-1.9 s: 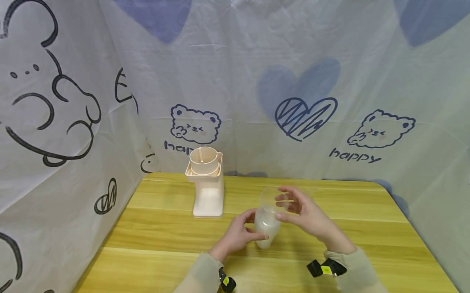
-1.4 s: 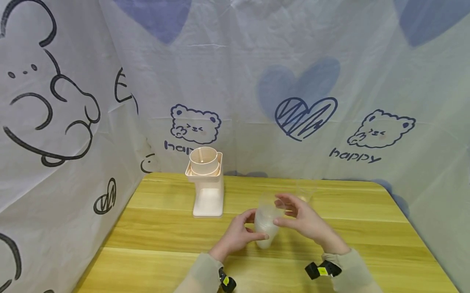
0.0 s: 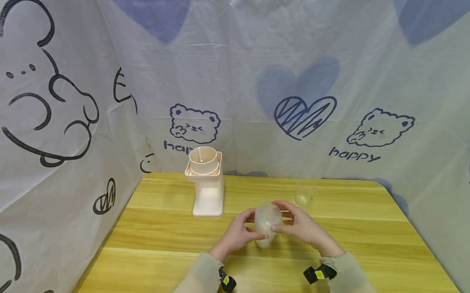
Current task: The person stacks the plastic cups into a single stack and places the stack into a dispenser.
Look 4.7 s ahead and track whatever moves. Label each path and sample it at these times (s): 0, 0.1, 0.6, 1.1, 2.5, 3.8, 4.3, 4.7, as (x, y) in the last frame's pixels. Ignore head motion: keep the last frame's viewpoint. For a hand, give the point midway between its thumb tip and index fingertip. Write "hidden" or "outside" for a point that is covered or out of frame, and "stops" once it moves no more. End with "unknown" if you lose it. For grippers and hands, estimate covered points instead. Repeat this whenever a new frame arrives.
clear plastic cup: (304, 193) (304, 193) (304, 193) (304, 193) (304, 193) (303, 192) (297, 186) (291, 184)
right hand: (269, 210) (270, 209) (289, 193) (307, 185) (302, 182) (302, 179) (296, 174) (291, 173)

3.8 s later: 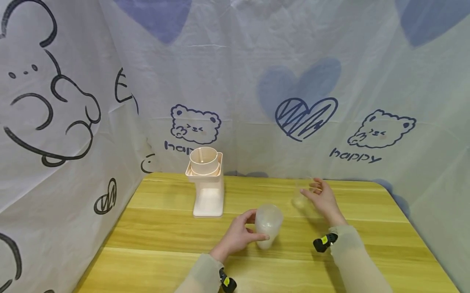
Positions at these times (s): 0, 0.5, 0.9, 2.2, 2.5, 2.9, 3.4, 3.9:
clear plastic cup: (303, 194) (297, 188) (291, 185) (276, 201) (275, 205) (273, 208) (271, 212) (269, 217)
right hand: (303, 180) (296, 175) (292, 174) (276, 194) (274, 199) (273, 203) (271, 206) (269, 210)

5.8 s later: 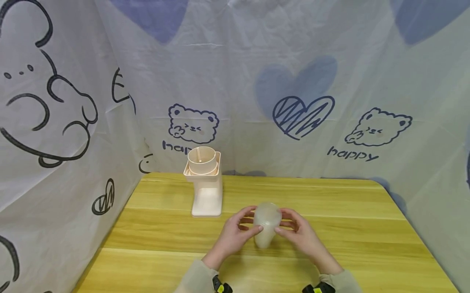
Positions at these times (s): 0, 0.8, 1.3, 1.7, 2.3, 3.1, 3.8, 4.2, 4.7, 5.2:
stack of clear plastic cups: (267, 225) (257, 219) (246, 200) (237, 185) (223, 157) (206, 134) (200, 134) (200, 140) (201, 146) (200, 150)
left hand: (257, 213) (248, 202) (236, 187) (228, 174) (212, 145) (194, 123) (190, 123) (191, 133) (193, 141) (193, 146)
right hand: (272, 215) (262, 203) (252, 188) (245, 173) (230, 145) (214, 122) (209, 120) (209, 129) (209, 138) (209, 143)

